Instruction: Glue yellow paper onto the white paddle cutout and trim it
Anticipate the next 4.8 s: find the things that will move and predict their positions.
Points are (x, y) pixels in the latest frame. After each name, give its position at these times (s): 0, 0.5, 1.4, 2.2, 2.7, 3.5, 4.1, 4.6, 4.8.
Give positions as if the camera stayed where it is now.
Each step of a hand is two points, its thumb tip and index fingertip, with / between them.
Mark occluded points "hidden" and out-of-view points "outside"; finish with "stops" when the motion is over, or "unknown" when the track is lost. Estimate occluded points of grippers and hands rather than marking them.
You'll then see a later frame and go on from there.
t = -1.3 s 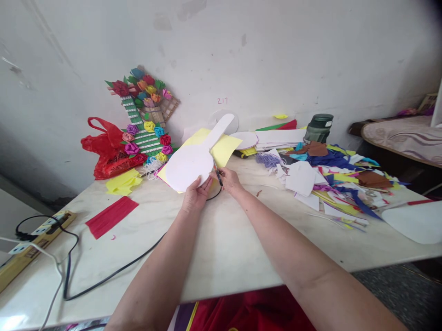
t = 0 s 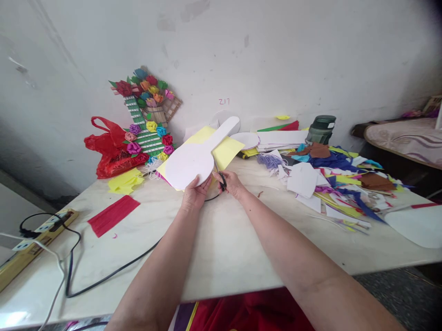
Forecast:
left hand: (200, 177)/(197, 170) (198, 177)/(196, 170) (195, 177)/(192, 170) (193, 177)/(185, 169) (193, 178)/(185, 169) (193, 178)/(185, 170) (191, 176)/(183, 169) (196, 174)/(193, 168) (199, 172)/(199, 166)
right hand: (214, 173)/(215, 179) (213, 175)/(214, 178) (212, 176)/(215, 179) (214, 176)/(219, 181) (213, 175)/(216, 179) (216, 175)/(220, 180) (220, 174)/(219, 173) (216, 173)/(220, 166) (213, 173)/(218, 165)

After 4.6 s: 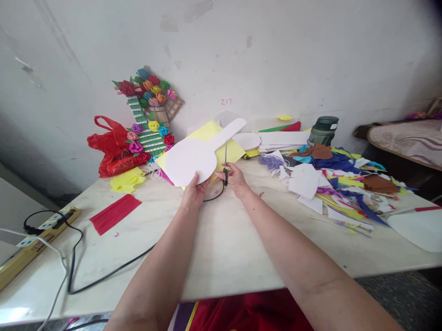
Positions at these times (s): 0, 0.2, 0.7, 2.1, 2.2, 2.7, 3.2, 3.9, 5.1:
white paddle cutout with yellow paper: (200, 155) (201, 155) (209, 161) (196, 158) (196, 158) (197, 160) (202, 164) stops
black-handled scissors: (226, 169) (223, 169) (230, 164) (220, 184) (219, 189) stops
left hand: (198, 174)/(195, 168) (200, 172)/(200, 166) (187, 171)/(193, 167) (179, 175)/(177, 172) (179, 175)/(177, 172) (181, 175)/(179, 173) (185, 176)/(184, 174) stops
right hand: (218, 173)/(221, 166) (214, 173)/(219, 165) (222, 169)/(226, 160) (221, 193)/(218, 192) (220, 197)/(218, 196) (215, 200)/(215, 197) (217, 198)/(216, 195) stops

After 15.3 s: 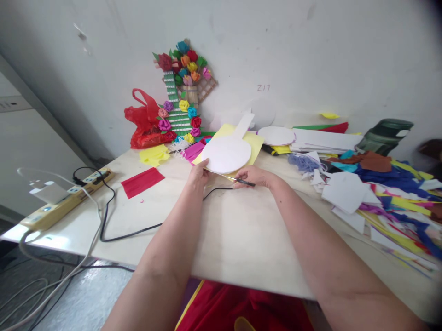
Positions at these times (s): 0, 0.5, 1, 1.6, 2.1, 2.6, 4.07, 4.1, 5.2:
white paddle cutout with yellow paper: (229, 151) (229, 150) (229, 150) (228, 150) (229, 152) (228, 148) (229, 151) (229, 151) (228, 136)
black-handled scissors: (237, 179) (238, 179) (237, 180) (236, 179) (236, 178) (237, 181) (238, 180) (238, 180) (251, 159)
right hand: (233, 187)/(234, 185) (234, 187)/(235, 186) (234, 188)/(234, 184) (234, 188)/(233, 183) (235, 188)/(233, 182) (234, 190)/(234, 184) (236, 189)/(234, 183) (235, 189)/(234, 183) (242, 153)/(251, 152)

